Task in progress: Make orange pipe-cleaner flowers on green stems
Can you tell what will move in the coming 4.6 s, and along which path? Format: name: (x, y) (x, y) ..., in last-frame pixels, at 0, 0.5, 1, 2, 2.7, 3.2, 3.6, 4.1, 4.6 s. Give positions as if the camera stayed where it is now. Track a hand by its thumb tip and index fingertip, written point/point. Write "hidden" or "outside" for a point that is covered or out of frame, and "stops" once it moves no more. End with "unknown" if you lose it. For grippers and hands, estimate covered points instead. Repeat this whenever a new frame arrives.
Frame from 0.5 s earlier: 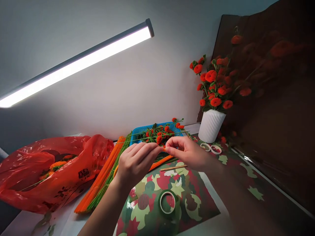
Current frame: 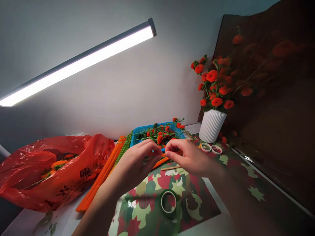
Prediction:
long orange pipe cleaner: (163, 155) (164, 153) (163, 153) (164, 159) (165, 173) (166, 171) (167, 172) (165, 165) (167, 159)
left hand: (160, 154)/(159, 157) (159, 155)/(168, 155) (162, 153)/(160, 159) (160, 159)/(161, 163) (158, 177)/(161, 182) (158, 175)/(162, 182) (158, 177)/(160, 184) (160, 170)/(161, 176) (167, 160)/(161, 168)
right hand: (164, 152)/(168, 158) (165, 152)/(173, 159) (166, 150)/(169, 156) (167, 159)/(176, 168) (172, 171)/(181, 178) (172, 172)/(181, 177) (172, 173)/(179, 180) (171, 164)/(180, 171) (170, 156)/(172, 162)

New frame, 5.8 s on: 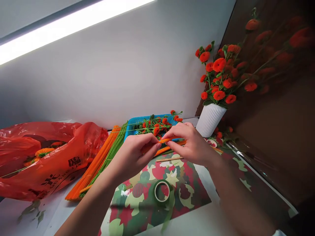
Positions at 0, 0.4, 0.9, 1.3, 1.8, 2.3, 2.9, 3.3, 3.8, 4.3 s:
long orange pipe cleaner: (162, 141) (162, 140) (164, 141) (163, 143) (164, 149) (204, 137) (212, 148) (210, 150) (210, 138) (207, 139)
thin wooden stick: (171, 159) (171, 159) (171, 159) (171, 159) (171, 159) (171, 159) (171, 159) (177, 160) (165, 115) (160, 119)
left hand: (160, 144)/(156, 153) (160, 144)/(156, 153) (160, 146)/(159, 154) (163, 145)/(157, 155) (165, 150)/(160, 162) (157, 150)/(151, 161) (158, 154)/(160, 157) (161, 159)/(163, 164) (161, 134)/(161, 133) (155, 132)/(157, 131)
right hand: (167, 142)/(163, 143) (166, 140)/(165, 144) (167, 142)/(166, 144) (168, 142)/(165, 145) (166, 146)/(165, 151) (209, 135)/(208, 137) (177, 132)/(181, 141) (171, 134)/(178, 143) (170, 132)/(172, 139) (169, 135)/(171, 141)

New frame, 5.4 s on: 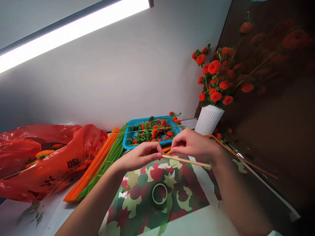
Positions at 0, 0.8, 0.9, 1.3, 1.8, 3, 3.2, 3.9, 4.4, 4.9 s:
long orange pipe cleaner: (209, 136) (210, 136) (210, 136) (209, 139) (172, 155) (200, 130) (198, 131) (173, 145) (167, 164) (190, 130)
thin wooden stick: (185, 161) (183, 134) (182, 131) (168, 121) (186, 157) (167, 125) (162, 122) (174, 126) (185, 165) (176, 146)
left hand: (164, 155)/(162, 159) (168, 156)/(167, 156) (169, 155)/(168, 155) (160, 140)/(155, 137) (162, 161)/(158, 155) (164, 144)/(165, 146) (163, 141)/(165, 141) (165, 145)/(166, 148) (164, 168)/(164, 175) (161, 150)/(162, 156)
right hand: (173, 150)/(176, 156) (164, 150)/(166, 155) (165, 148)/(167, 154) (163, 141)/(162, 146) (167, 159)/(169, 159) (162, 139)/(162, 143) (162, 138)/(159, 140) (167, 144)/(165, 142) (167, 165)/(169, 161) (161, 143)/(164, 147)

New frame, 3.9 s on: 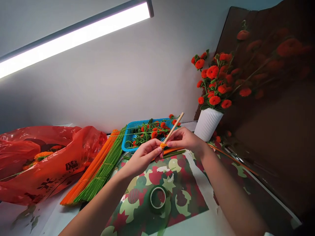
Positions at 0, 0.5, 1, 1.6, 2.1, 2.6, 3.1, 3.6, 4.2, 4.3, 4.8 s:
long orange pipe cleaner: (172, 147) (166, 167) (189, 133) (159, 138) (163, 156) (154, 136) (162, 159) (155, 136) (156, 153) (155, 144) (158, 150)
thin wooden stick: (173, 130) (182, 168) (175, 147) (168, 124) (165, 157) (161, 126) (177, 160) (165, 127) (158, 152) (157, 143) (173, 147)
left hand: (164, 148)/(165, 151) (162, 171)/(163, 178) (160, 153)/(161, 159) (156, 141)/(159, 144) (159, 156)/(157, 165) (153, 138)/(155, 142) (157, 159)/(161, 165) (153, 138)/(155, 144) (152, 153)/(153, 160) (152, 146)/(152, 153) (153, 149)/(157, 156)
right hand: (166, 147)/(164, 145) (166, 168)/(167, 164) (160, 145)/(163, 150) (160, 139)/(161, 141) (163, 153)/(167, 154) (158, 137)/(156, 139) (163, 156)/(166, 157) (159, 135)/(158, 137) (158, 148)/(163, 150) (158, 140)/(161, 144) (161, 149)/(163, 152)

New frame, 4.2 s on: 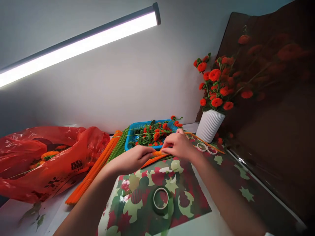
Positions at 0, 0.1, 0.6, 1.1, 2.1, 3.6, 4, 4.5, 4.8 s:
long orange pipe cleaner: (158, 153) (158, 145) (161, 151) (159, 137) (160, 136) (162, 134) (167, 150) (163, 143) (163, 136)
thin wooden stick: (161, 153) (160, 143) (177, 147) (167, 132) (166, 132) (168, 129) (179, 148) (168, 140) (169, 131)
left hand: (156, 154)/(156, 161) (155, 147)/(155, 154) (157, 150)/(161, 156) (157, 141)/(158, 145) (156, 139)/(158, 144) (157, 138)/(157, 143) (159, 151)/(163, 157) (158, 147)/(156, 154) (160, 141)/(157, 147)
right hand: (161, 149)/(165, 151) (160, 141)/(164, 145) (165, 150)/(166, 152) (164, 134)/(163, 137) (166, 133)/(164, 136) (169, 131)/(169, 132) (174, 152)/(177, 152) (169, 137)/(169, 140) (170, 130)/(168, 132)

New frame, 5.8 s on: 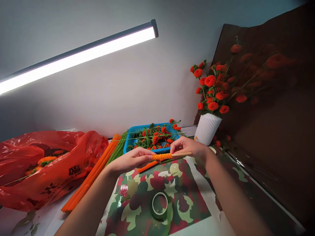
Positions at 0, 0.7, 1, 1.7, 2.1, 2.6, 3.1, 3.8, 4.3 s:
long orange pipe cleaner: (162, 157) (161, 154) (162, 153) (157, 139) (158, 139) (161, 141) stops
thin wooden stick: (172, 155) (166, 153) (168, 152) (164, 135) (165, 134) (169, 137) (167, 137) stops
left hand: (155, 157)/(157, 165) (153, 158)/(147, 165) (156, 157)/(152, 162) (153, 142)/(152, 152) (154, 144)/(153, 152) (156, 144)/(154, 156) (156, 143)/(149, 156) (156, 145)/(150, 156) (158, 146)/(149, 158)
right hand: (170, 157)/(172, 158) (169, 148)/(168, 152) (170, 146)/(169, 150) (164, 139)/(162, 141) (165, 137)/(165, 133) (166, 140)/(163, 138) (164, 140)/(162, 140) (165, 139)/(163, 143) (166, 139)/(169, 146)

